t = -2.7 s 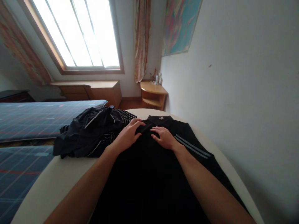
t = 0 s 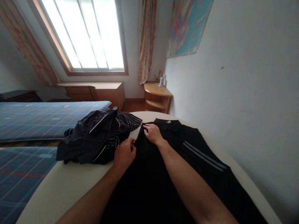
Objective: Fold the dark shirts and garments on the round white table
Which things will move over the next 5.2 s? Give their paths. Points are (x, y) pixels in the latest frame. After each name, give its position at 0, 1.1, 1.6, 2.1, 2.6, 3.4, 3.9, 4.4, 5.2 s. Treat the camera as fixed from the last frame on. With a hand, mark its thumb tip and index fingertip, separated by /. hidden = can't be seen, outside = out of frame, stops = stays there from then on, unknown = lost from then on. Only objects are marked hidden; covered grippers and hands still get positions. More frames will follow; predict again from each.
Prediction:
black polo shirt with gray stripes: (161, 168) (160, 170) (160, 170) (160, 171) (166, 182) (165, 177) (164, 175) (166, 175) (163, 176)
left hand: (132, 146)/(135, 141) (126, 153)/(132, 144) (127, 150)/(132, 151) (140, 157)/(144, 146) (147, 162)/(151, 150) (146, 152)/(149, 142) (146, 154)/(148, 142) (146, 154)/(148, 143) (146, 153)/(150, 146)
right hand: (144, 130)/(143, 126) (142, 132)/(139, 128) (141, 131)/(139, 127) (140, 133)/(140, 125) (182, 146)/(186, 138) (186, 139)/(186, 135) (195, 140)/(194, 136) (201, 142)/(203, 139) (204, 148)/(209, 143)

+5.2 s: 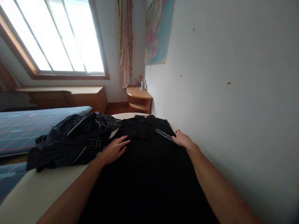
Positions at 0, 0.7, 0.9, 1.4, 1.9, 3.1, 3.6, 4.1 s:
black polo shirt with gray stripes: (142, 164) (139, 167) (139, 168) (139, 167) (140, 165) (142, 166) (139, 170) (136, 174)
left hand: (126, 147)/(130, 141) (126, 147)/(129, 141) (126, 147)/(130, 142) (126, 147)/(130, 141) (128, 142)/(131, 137) (170, 222)/(173, 210) outside outside
right hand: (173, 136)/(177, 133) (155, 134)/(156, 131) (149, 143)/(148, 137) (152, 146)/(150, 138) (153, 143)/(152, 134) (157, 146)/(152, 142) (153, 147)/(148, 143) (154, 147)/(148, 143)

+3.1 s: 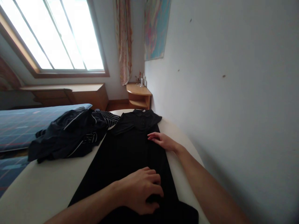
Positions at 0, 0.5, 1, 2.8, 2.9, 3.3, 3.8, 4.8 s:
black polo shirt with gray stripes: (135, 158) (132, 162) (129, 165) (130, 167) (130, 168) (132, 162) (133, 156) (133, 153)
left hand: (157, 209)/(162, 198) outside outside unknown
right hand: (152, 140)/(147, 136) (148, 141)/(143, 138) (148, 141)/(143, 137) (148, 137)/(145, 137) (148, 137)/(145, 137) (161, 130)/(156, 125) (164, 127)/(158, 121) (160, 116)/(156, 116)

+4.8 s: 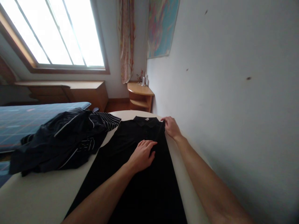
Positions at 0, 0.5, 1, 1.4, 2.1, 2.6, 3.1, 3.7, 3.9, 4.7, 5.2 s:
black polo shirt with gray stripes: (135, 164) (134, 164) (134, 163) (134, 162) (134, 163) (136, 166) (138, 167) (137, 166) (136, 163) (137, 171) (138, 175)
left hand: (153, 152)/(158, 144) (151, 150)/(155, 144) (151, 150)/(156, 144) (150, 150)/(155, 143) (150, 148)/(152, 139) (143, 145)/(149, 139) (150, 143)/(150, 135) (162, 194)/(168, 172) (166, 220)/(176, 189) outside/(174, 198) (144, 193)/(152, 169)
right hand: (166, 121)/(161, 121) (163, 123)/(160, 120) (159, 119)/(156, 118) (157, 119)/(153, 118) (160, 120)/(157, 119) (149, 138)/(152, 131) (150, 131)/(153, 124) (150, 128)/(153, 126) (150, 127)/(153, 122) (149, 129)/(149, 128) (153, 129)/(153, 127)

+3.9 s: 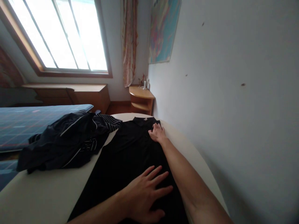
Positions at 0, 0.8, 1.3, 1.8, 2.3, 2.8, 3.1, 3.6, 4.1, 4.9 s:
black polo shirt with gray stripes: (135, 164) (136, 171) (138, 176) (141, 177) (140, 171) (139, 167) (139, 167) (138, 167) (141, 167) (147, 166)
left hand: (164, 220)/(174, 190) outside/(172, 198) (143, 194)/(151, 170) (147, 181)/(151, 164) (133, 159)/(137, 149) (118, 147)/(119, 143) (115, 146)/(113, 143) (117, 146)/(113, 146) (122, 152)/(122, 150) (132, 155)/(136, 153)
right hand: (150, 130)/(153, 125) (149, 131)/(150, 130) (153, 131)/(153, 130) (154, 135)/(159, 130) (152, 133)/(159, 129) (150, 131)/(153, 128) (150, 131)/(155, 127) (145, 132)/(153, 126) (131, 138)/(127, 132) (133, 134)/(132, 128)

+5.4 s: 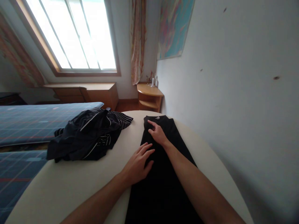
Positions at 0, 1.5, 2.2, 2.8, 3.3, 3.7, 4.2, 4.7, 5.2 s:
black polo shirt with gray stripes: (161, 163) (166, 165) (165, 163) (165, 157) (165, 160) (168, 170) (161, 164) (160, 164) (161, 167)
left hand: (151, 161)/(156, 150) (159, 173)/(165, 163) (155, 167)/(159, 151) (156, 169)/(158, 152) (155, 168)/(159, 151) (154, 166)/(158, 152) (149, 151)/(152, 141) (144, 179)/(156, 181) (147, 208)/(151, 212)
right hand: (149, 130)/(148, 121) (153, 129)/(150, 126) (150, 129)/(150, 128) (144, 119)/(143, 118) (148, 121)/(148, 118) (164, 144)/(162, 137) (158, 135)/(158, 129) (158, 136)/(153, 131) (157, 137)/(152, 137)

